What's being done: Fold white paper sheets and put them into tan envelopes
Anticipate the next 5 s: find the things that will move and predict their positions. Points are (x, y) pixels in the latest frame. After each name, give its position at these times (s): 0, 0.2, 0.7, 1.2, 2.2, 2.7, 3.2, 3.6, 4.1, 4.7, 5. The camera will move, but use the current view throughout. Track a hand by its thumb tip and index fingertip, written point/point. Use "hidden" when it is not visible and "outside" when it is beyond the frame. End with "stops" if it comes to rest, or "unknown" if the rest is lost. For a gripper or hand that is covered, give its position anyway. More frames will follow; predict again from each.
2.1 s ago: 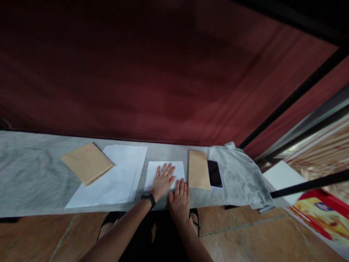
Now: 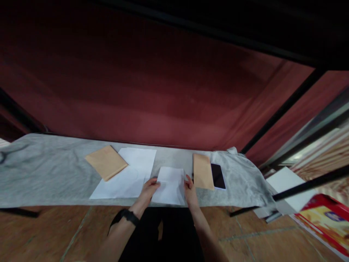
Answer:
folded white paper sheet: (170, 186) (169, 186) (171, 178) (171, 176) (172, 176) (172, 176) (171, 177) (171, 175) (172, 175) (170, 172) (174, 175)
left hand: (161, 185)/(160, 182) (160, 187)/(159, 180) (159, 184)/(159, 186) (160, 180)/(159, 183) (174, 179)/(172, 170) (170, 179)/(167, 170) (162, 186)/(167, 179) (163, 183)/(168, 182) (163, 177)/(163, 175) (163, 168)/(165, 171) (169, 180)/(163, 173)
right hand: (184, 183)/(183, 177) (187, 193)/(181, 184) (183, 186)/(181, 187) (183, 184)/(185, 177) (178, 182)/(178, 173) (177, 180)/(180, 172) (177, 190)/(179, 180) (179, 186)/(176, 178) (183, 170)/(182, 169) (176, 179)/(172, 170) (181, 174)/(178, 174)

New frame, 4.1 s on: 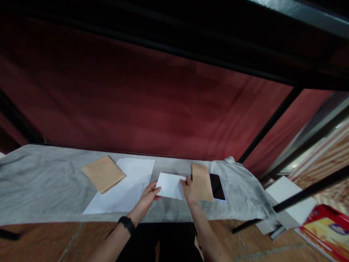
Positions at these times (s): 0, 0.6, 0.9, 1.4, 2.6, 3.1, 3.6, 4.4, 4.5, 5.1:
folded white paper sheet: (171, 186) (169, 183) (173, 186) (170, 191) (171, 190) (170, 190) (171, 189) (171, 190) (171, 189) (173, 173)
left hand: (162, 187)/(162, 186) (162, 179)/(164, 182) (167, 192)/(162, 185) (163, 191)/(167, 178) (164, 193)/(160, 183) (167, 198)/(164, 187) (166, 194)/(164, 184) (165, 190)/(164, 181) (164, 189)/(164, 181) (163, 178)/(167, 178)
right hand: (182, 180)/(181, 179) (175, 190)/(171, 181) (180, 185)/(177, 185) (185, 195)/(183, 189) (177, 193)/(181, 184) (178, 193)/(181, 184) (176, 196)/(179, 185) (179, 190)/(178, 181) (179, 187)/(176, 179) (183, 180)/(178, 178)

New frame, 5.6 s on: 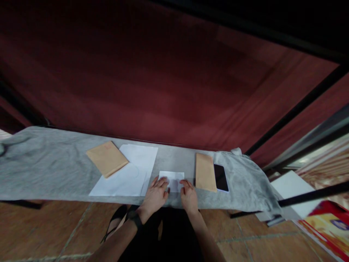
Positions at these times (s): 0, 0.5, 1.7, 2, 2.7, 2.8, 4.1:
left hand: (165, 189)/(170, 182) (168, 183)/(168, 173) (172, 206)/(173, 190) (170, 208)/(172, 191) (169, 200)/(169, 186) (176, 197)/(176, 184) (164, 189)/(162, 177)
right hand: (184, 188)/(178, 182) (174, 182)/(176, 174) (171, 195)/(173, 183) (172, 199)/(176, 186) (177, 200)/(181, 187) (178, 199)/(181, 187) (176, 183)/(180, 173)

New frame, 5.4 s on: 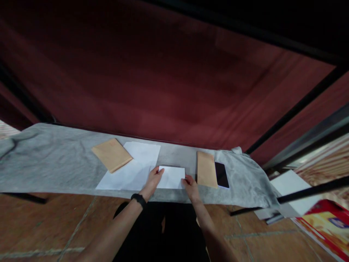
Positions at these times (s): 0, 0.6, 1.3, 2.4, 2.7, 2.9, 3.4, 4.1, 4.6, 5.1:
left hand: (166, 170)/(163, 171) (165, 178)/(169, 171) (170, 185)/(169, 172) (170, 181)/(169, 170) (169, 181)/(169, 170) (171, 181)/(169, 171) (173, 182)/(175, 173) (172, 184)/(172, 173) (181, 181)/(183, 173) (175, 181)/(174, 171)
right hand: (183, 179)/(183, 177) (187, 181)/(186, 175) (178, 182)/(182, 172) (176, 179)/(178, 171) (172, 179)/(173, 171) (175, 181)/(178, 172) (179, 183)/(184, 173) stops

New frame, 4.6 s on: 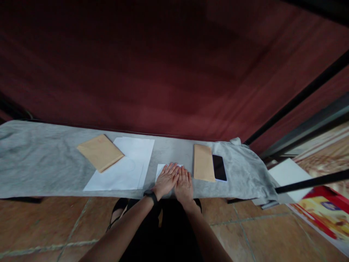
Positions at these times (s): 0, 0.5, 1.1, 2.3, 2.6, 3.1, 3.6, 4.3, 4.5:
left hand: (177, 176)/(179, 168) (171, 177)/(169, 166) (167, 181)/(165, 169) (176, 179)/(177, 169) (168, 178)/(167, 167) (163, 180)/(162, 169) (158, 181)/(159, 174) (158, 180)/(162, 173) (159, 181)/(162, 173)
right hand: (178, 179)/(179, 169) (175, 179)/(180, 168) (178, 186)/(183, 174) (174, 188)/(177, 176) (173, 188)/(178, 176) (172, 180)/(174, 170) (171, 183)/(175, 172) stops

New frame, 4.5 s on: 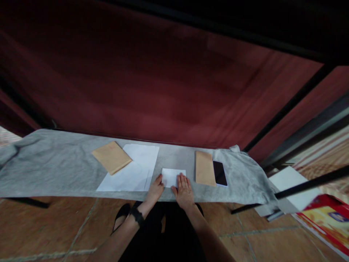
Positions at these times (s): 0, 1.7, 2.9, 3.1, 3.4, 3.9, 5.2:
left hand: (163, 184)/(166, 177) (163, 176)/(162, 170) (166, 174)/(166, 171) (164, 175)/(163, 169) (172, 183)/(172, 174) (172, 185)/(171, 174) (169, 163)/(171, 164)
right hand: (174, 187)/(178, 176) (190, 174)/(188, 174) (175, 184)/(176, 175) (175, 185)/(177, 175) (176, 185)/(176, 175) (181, 186)/(183, 176) (179, 186)/(183, 175)

